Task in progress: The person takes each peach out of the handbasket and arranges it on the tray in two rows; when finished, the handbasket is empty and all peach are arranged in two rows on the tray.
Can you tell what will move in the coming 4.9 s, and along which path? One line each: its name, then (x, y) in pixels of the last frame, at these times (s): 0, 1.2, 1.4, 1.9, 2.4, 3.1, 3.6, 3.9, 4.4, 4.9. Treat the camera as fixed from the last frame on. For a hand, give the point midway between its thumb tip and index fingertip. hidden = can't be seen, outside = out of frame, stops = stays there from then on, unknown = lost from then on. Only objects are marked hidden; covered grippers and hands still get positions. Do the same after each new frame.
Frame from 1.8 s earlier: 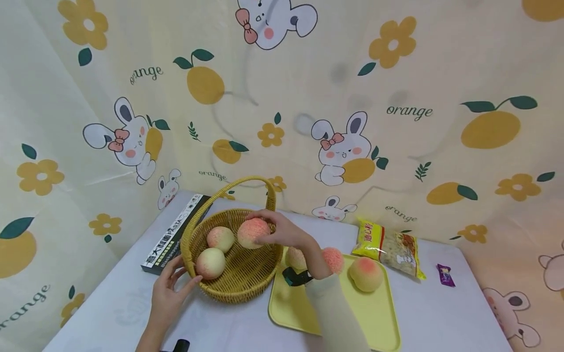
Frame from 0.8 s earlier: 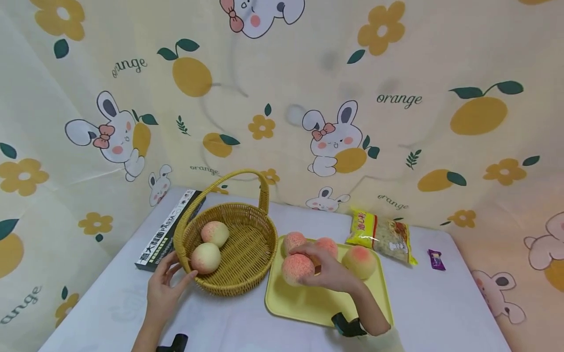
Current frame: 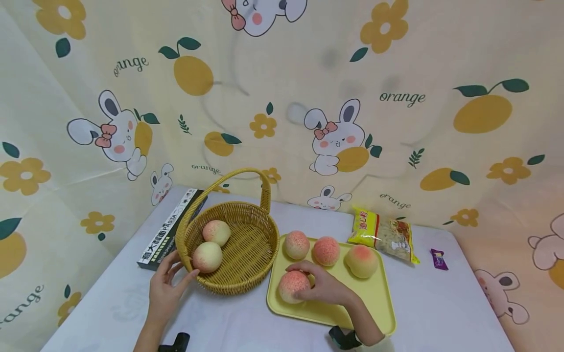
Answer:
right hand: (295, 282) (298, 278) (300, 273) (287, 259) (251, 241) (227, 220) (222, 218) (219, 220) (215, 224) (215, 225)

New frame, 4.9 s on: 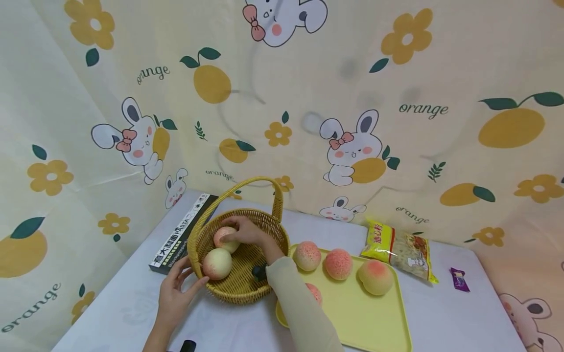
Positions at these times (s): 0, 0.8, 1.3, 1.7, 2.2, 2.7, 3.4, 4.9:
pink and cream peach: (227, 240) (226, 239) (225, 227) (239, 227) (276, 232) (313, 253) (350, 288) (350, 307)
right hand: (226, 231) (227, 234) (228, 222) (242, 221) (281, 227) (317, 249) (351, 284) (349, 300)

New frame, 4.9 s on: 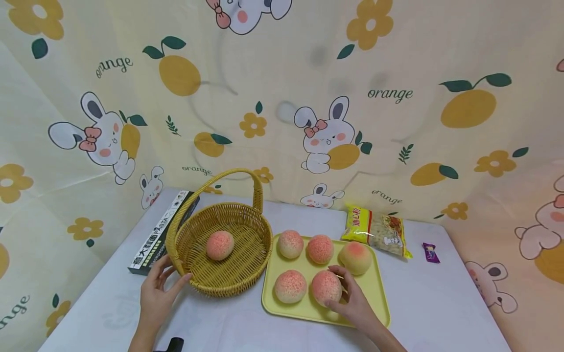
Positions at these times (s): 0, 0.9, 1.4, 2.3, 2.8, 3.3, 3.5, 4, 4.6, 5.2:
pink and cream peach: (219, 245) (219, 245) (219, 245) (219, 245) (219, 245) (219, 245) (219, 245) (219, 245) (208, 249) (208, 246)
right hand: (330, 283) (332, 286) (337, 278) (305, 235) (267, 221) (239, 215) (229, 216) (218, 230) (219, 235) (220, 245)

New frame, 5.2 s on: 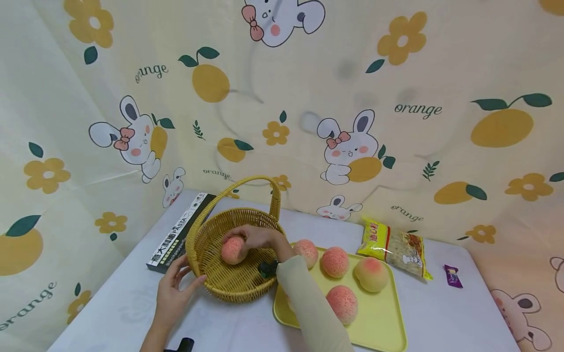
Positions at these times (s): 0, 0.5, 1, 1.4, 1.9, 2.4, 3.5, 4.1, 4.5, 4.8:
pink and cream peach: (234, 249) (233, 249) (231, 245) (241, 232) (296, 238) (341, 255) (382, 308) (379, 310) stops
right hand: (236, 249) (235, 248) (233, 243) (241, 231) (298, 236) (344, 252) (383, 304) (381, 307) (379, 305) (380, 302)

